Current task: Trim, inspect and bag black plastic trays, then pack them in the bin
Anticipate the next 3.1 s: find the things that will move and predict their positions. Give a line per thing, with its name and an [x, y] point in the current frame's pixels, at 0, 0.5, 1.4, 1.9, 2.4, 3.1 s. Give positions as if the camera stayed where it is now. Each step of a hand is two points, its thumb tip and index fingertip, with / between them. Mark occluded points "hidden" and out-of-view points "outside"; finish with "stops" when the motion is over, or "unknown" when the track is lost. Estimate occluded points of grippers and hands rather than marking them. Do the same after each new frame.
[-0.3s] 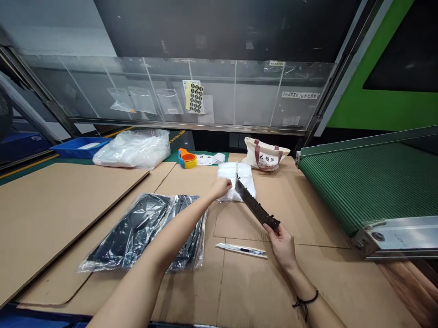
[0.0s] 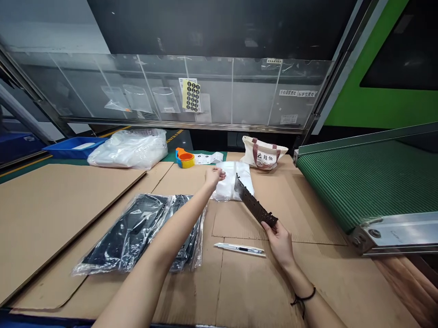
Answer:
black perforated plastic tray: [256, 203] [264, 197] [239, 247] [233, 237] [222, 233] [204, 225]
clear plastic bag: [231, 179] [224, 180] [222, 190] [223, 211] [232, 227] [208, 237]
left hand: [228, 169]/[225, 168] [213, 173]/[211, 180] [226, 205]/[231, 203] [243, 234]/[246, 230] [240, 288]/[243, 281] [202, 253]/[212, 240]
right hand: [263, 223]/[263, 222] [274, 217]/[274, 212] [249, 271]/[251, 264] [242, 270]/[243, 261] unknown

